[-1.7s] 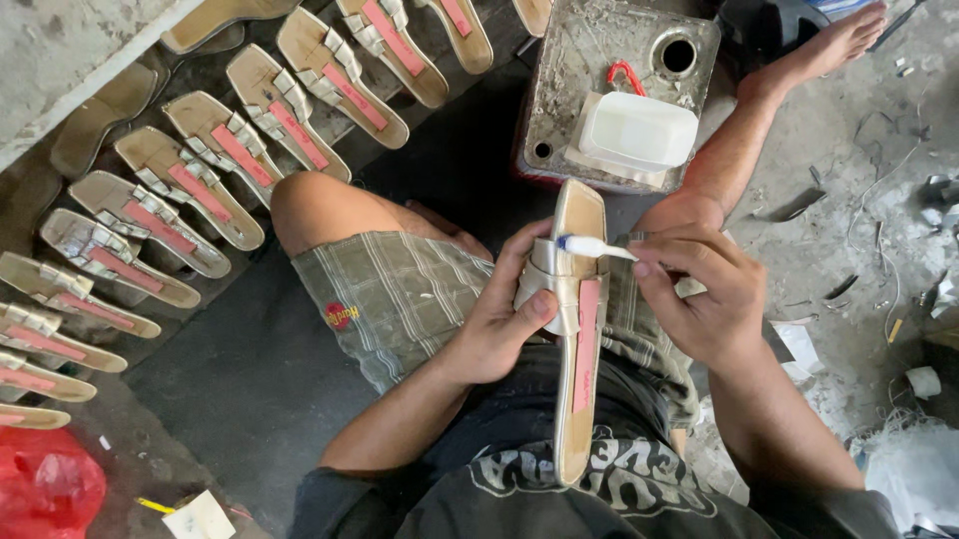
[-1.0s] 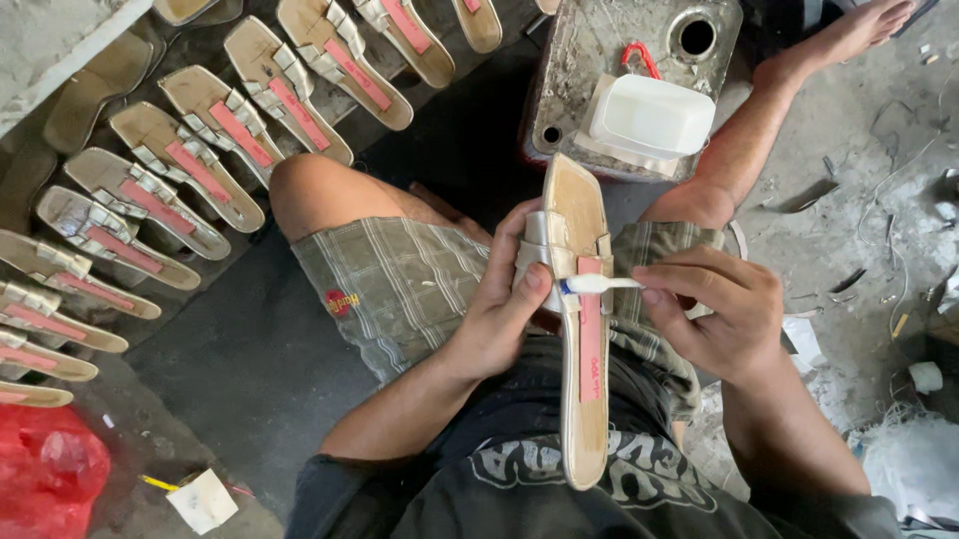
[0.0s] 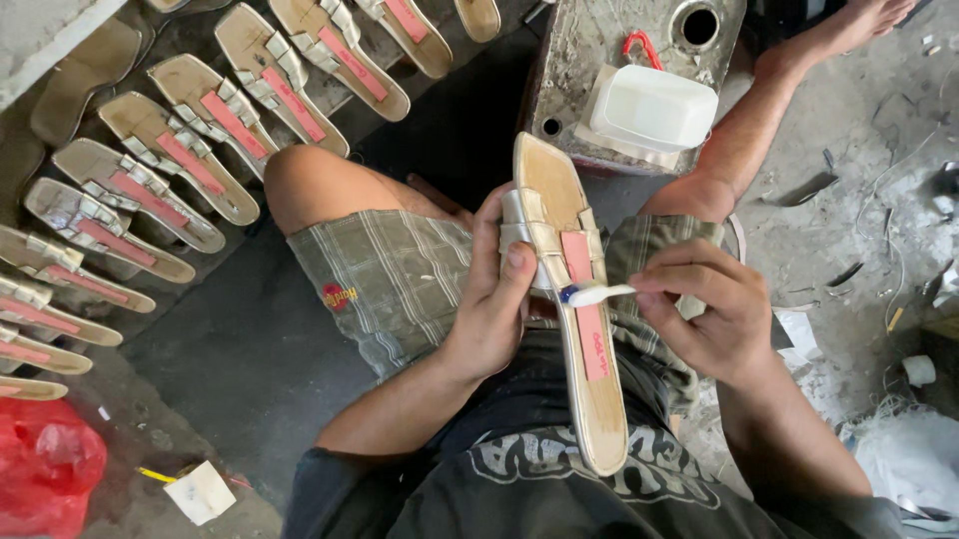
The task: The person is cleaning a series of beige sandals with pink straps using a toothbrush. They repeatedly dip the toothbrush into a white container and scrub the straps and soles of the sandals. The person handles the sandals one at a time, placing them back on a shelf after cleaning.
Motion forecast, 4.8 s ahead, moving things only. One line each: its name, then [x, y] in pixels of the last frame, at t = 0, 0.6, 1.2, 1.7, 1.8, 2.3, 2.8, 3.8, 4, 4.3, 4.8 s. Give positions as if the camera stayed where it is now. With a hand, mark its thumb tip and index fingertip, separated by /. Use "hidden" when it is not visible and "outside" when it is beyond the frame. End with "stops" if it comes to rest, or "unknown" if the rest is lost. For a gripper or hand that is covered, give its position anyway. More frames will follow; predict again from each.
white and blue toothbrush: [620, 290] [620, 277] [605, 265] [689, 120] [686, 106] [720, 130] [588, 268] [585, 330] [623, 367] [695, 323] [714, 101]
beige sandal with pink strip: [571, 299] [566, 287] [550, 285] [540, 285] [535, 274] [517, 219] [547, 207] [533, 195] [526, 190] [585, 194] [520, 178]
left hand: [517, 244]/[522, 188] [521, 244]/[512, 185] [488, 246]/[505, 177] [500, 220]/[552, 213] [500, 220]/[563, 227] [475, 190]/[533, 185] [495, 185]/[508, 141] [476, 176]/[484, 133] [474, 177]/[481, 149] [568, 251]/[499, 172] [555, 238]/[517, 171]
right hand: [641, 287]/[643, 276] [646, 283]/[645, 270] [624, 273]/[627, 262] [702, 132]/[698, 118] [699, 114]/[693, 103] [750, 149]/[738, 138] [606, 279]/[605, 263] [602, 325]/[604, 318] [565, 337]/[599, 310] [628, 264]/[663, 264] [716, 132]/[722, 112]

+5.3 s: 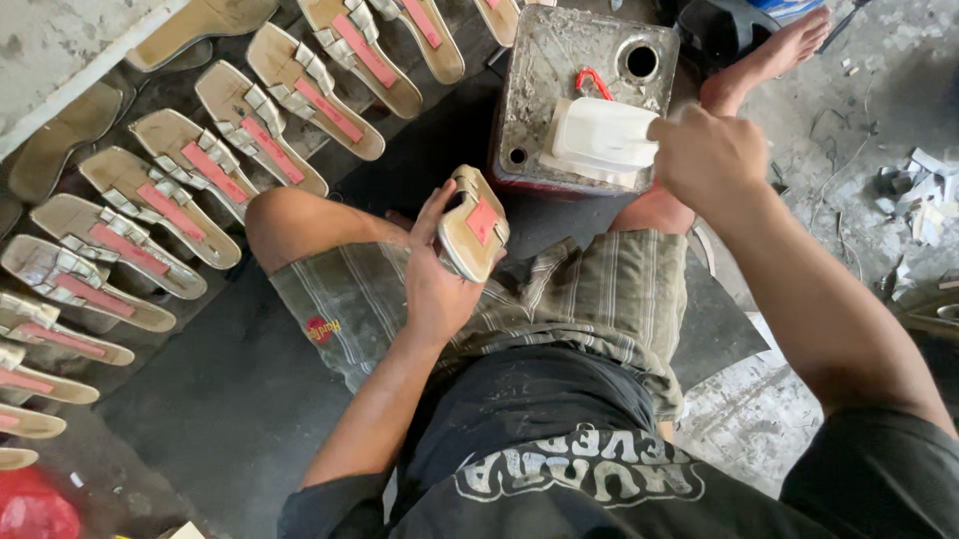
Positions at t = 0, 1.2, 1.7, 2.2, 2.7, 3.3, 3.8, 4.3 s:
white and blue toothbrush: [644, 144] [552, 315] [583, 218] [593, 222] [588, 255] [586, 293] [578, 308] [581, 324]
beige sandal with pink strip: [474, 225] [507, 244] [547, 274] [554, 283] [551, 274] [549, 269] [540, 251] [534, 256]
left hand: [501, 254]/[448, 192] [506, 267]/[484, 236] [546, 347]/[526, 241] [541, 364]/[534, 239] [527, 356]/[524, 220] [512, 344]/[509, 213] [499, 320]/[495, 200] [496, 306]/[492, 202]
right hand: [667, 153]/[661, 143] [564, 324]/[558, 312] [597, 237]/[596, 221] [605, 234]/[603, 220] [597, 264]/[601, 255] [596, 291]/[600, 283] [591, 303]/[593, 295] [603, 318]/[597, 307]

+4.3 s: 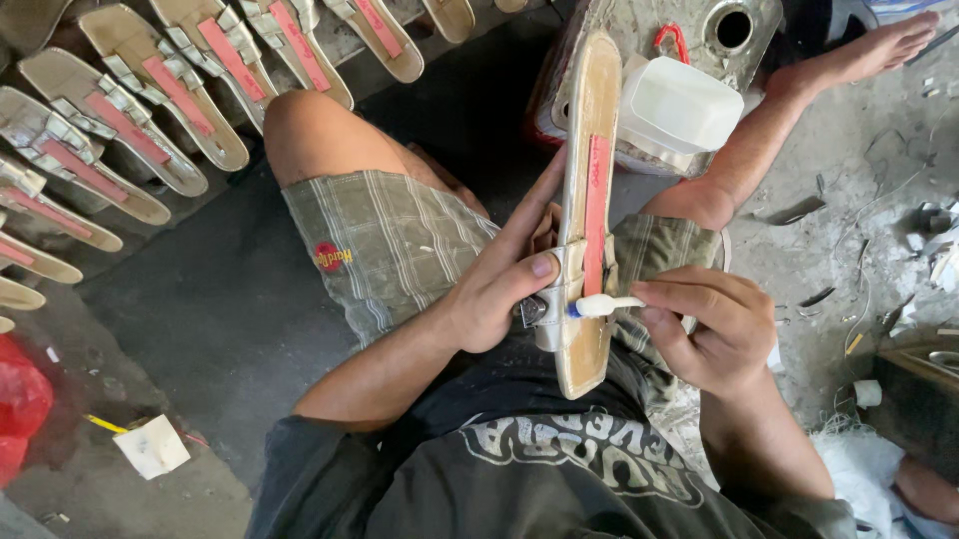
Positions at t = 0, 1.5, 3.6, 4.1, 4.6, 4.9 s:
white and blue toothbrush: [626, 302] [812, 91] [648, 235] [652, 235] [736, 253] [876, 228]
beige sandal with pink strip: [586, 222] [692, 178] outside outside outside hidden
left hand: [558, 263]/[568, 151] [610, 253]/[614, 119] unknown
right hand: [649, 301]/[650, 288] [726, 154]/[715, 118] [623, 262]/[621, 250] [626, 261]/[624, 254] [690, 261]/[683, 265] [801, 290]/[772, 198]

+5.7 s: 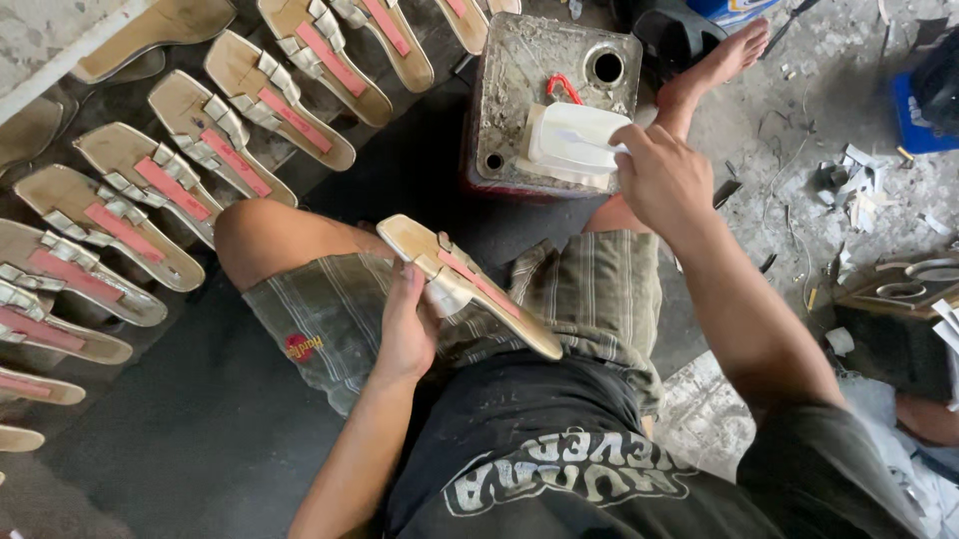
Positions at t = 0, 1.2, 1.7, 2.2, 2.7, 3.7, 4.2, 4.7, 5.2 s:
white and blue toothbrush: [608, 147] [540, 264] [545, 266] [552, 277] [564, 277] [592, 317] [592, 299] [549, 242] [592, 129]
beige sandal with pink strip: [468, 284] [495, 229] [499, 232] [517, 255] [533, 279] [563, 359] [567, 369] [518, 343] [511, 329]
left hand: [409, 263]/[427, 232] [516, 303]/[484, 264] [518, 302]/[479, 268] [527, 322]/[487, 257] [543, 347]/[500, 241] [535, 381]/[531, 268] [538, 385]/[540, 276] [444, 285]/[492, 240] [460, 274]/[516, 272]
right hand: [620, 156]/[618, 142] [565, 279]/[558, 264] [565, 282]/[562, 272] [569, 285]/[568, 274] [580, 290]/[582, 278] [603, 303]/[606, 293] [615, 283]/[610, 276] [578, 258]/[572, 243] [612, 134]/[597, 126]

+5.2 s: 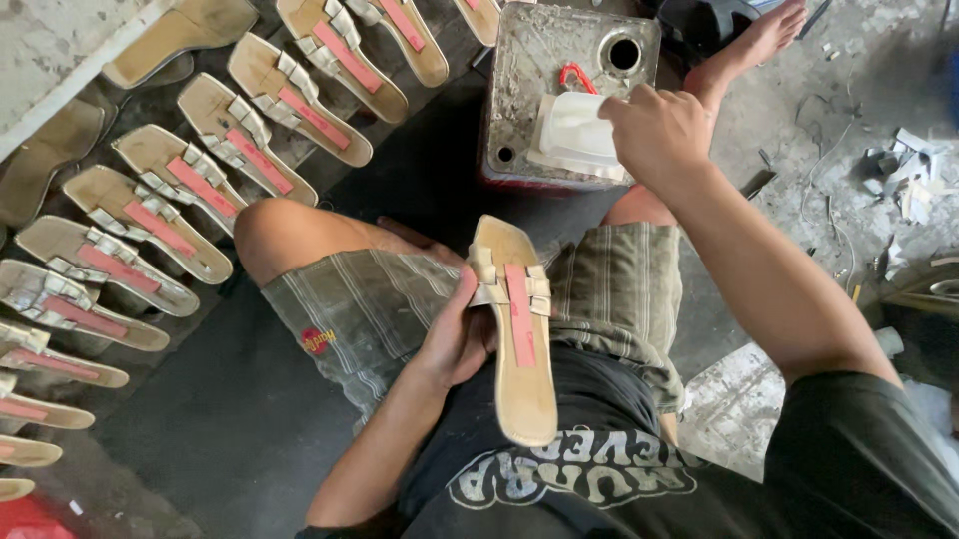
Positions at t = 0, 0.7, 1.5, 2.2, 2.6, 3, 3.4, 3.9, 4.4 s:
white and blue toothbrush: [602, 118] [630, 226] [575, 259] [580, 305] [585, 308] [582, 317] [599, 134] [659, 176] [571, 273]
beige sandal with pink strip: [515, 323] [520, 318] [540, 337] [539, 335] [546, 341] [537, 338] [518, 322] [510, 304] [540, 319]
left hand: [464, 269]/[522, 267] [485, 289]/[472, 224] [529, 334]/[500, 246] [507, 312]/[489, 230] [519, 323]/[500, 239] [489, 300]/[479, 231] [482, 280]/[476, 232] [472, 274]/[448, 223] [510, 287]/[475, 219]
right hand: [624, 123]/[608, 115] [644, 232]/[637, 219] [605, 261]/[598, 251] [603, 291]/[603, 286] [612, 291]/[606, 283] [607, 296]/[606, 289] [609, 131]/[607, 127] [670, 175]/[670, 168] [590, 276]/[587, 266]

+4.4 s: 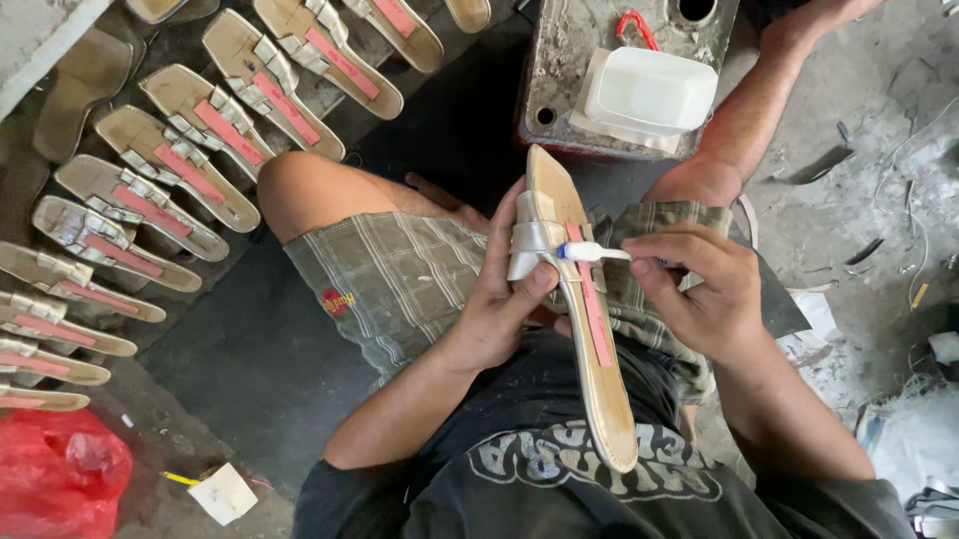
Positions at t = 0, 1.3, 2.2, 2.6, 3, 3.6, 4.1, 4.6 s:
white and blue toothbrush: [617, 255] [685, 102] [689, 204] [593, 236] [598, 240] [590, 300] [588, 316] [655, 316]
beige sandal with pink strip: [577, 302] [576, 304] [529, 225] [538, 228] [542, 230] [529, 203] [522, 196] [571, 176]
left hand: [548, 266]/[518, 183] [549, 272]/[522, 208] [496, 200]/[501, 162] [504, 206]/[497, 163] [510, 205]/[499, 164] [490, 194]/[478, 149] [479, 181]/[468, 140] [534, 214]/[487, 148]
right hand: [638, 260]/[637, 249] [702, 117]/[694, 109] [700, 213]/[694, 194] [617, 242]/[615, 230] [621, 243]/[620, 232] [605, 294]/[605, 288] [605, 307]/[604, 302] [617, 254]/[650, 253]

